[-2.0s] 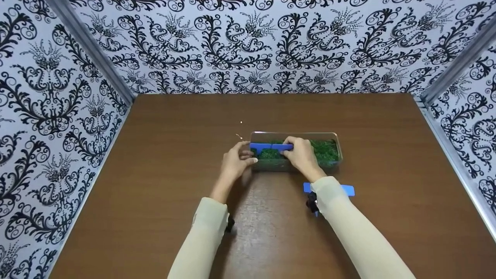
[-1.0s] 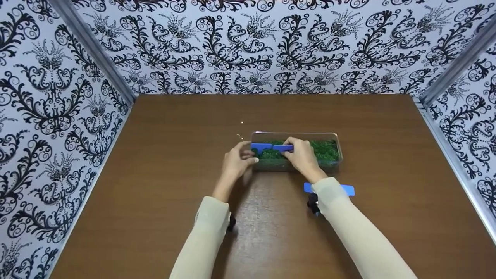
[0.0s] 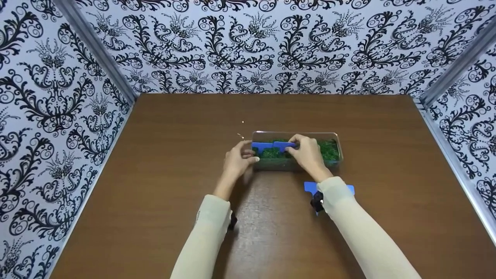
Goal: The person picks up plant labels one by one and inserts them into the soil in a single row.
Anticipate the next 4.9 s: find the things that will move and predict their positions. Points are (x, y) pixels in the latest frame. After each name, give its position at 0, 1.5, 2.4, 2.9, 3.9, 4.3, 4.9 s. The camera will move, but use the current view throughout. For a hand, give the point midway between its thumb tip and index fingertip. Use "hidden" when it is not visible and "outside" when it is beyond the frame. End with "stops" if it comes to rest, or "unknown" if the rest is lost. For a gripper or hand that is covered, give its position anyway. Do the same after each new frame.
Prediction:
right hand: (288, 148) (305, 150) (312, 158) (314, 166) (318, 183) (319, 188) (321, 198)

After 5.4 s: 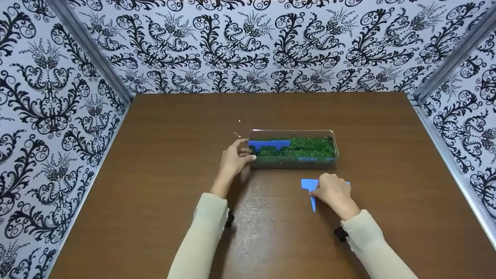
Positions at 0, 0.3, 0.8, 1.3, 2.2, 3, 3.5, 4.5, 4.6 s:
blue T-shaped plant label: (311, 188) (311, 187) (309, 186) (309, 186) (310, 183) (310, 180) (310, 180) (311, 173) (311, 170)
right hand: (315, 197) (316, 197) (318, 198) (315, 194) (315, 190) (318, 188) (317, 188) (320, 181) (319, 179)

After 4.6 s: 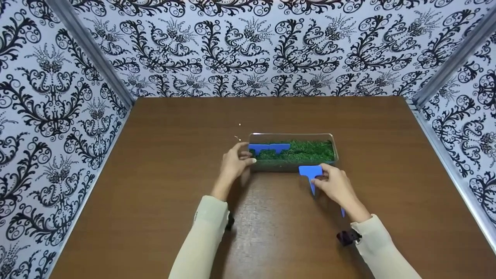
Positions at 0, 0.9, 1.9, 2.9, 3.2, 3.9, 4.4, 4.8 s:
blue T-shaped plant label: (311, 174) (310, 156) (306, 144) (303, 141) stops
right hand: (319, 182) (314, 161) (309, 148) (306, 146) stops

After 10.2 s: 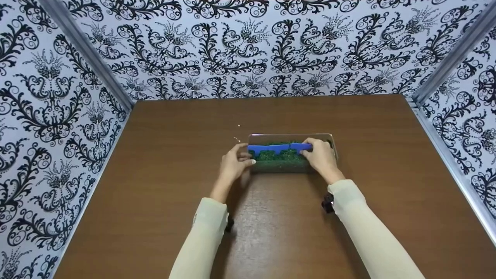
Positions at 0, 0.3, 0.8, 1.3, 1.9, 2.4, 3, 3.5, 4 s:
right hand: (302, 151) (302, 151) (302, 151) (303, 151) (302, 151) (305, 150) (309, 150) (310, 151) (313, 151)

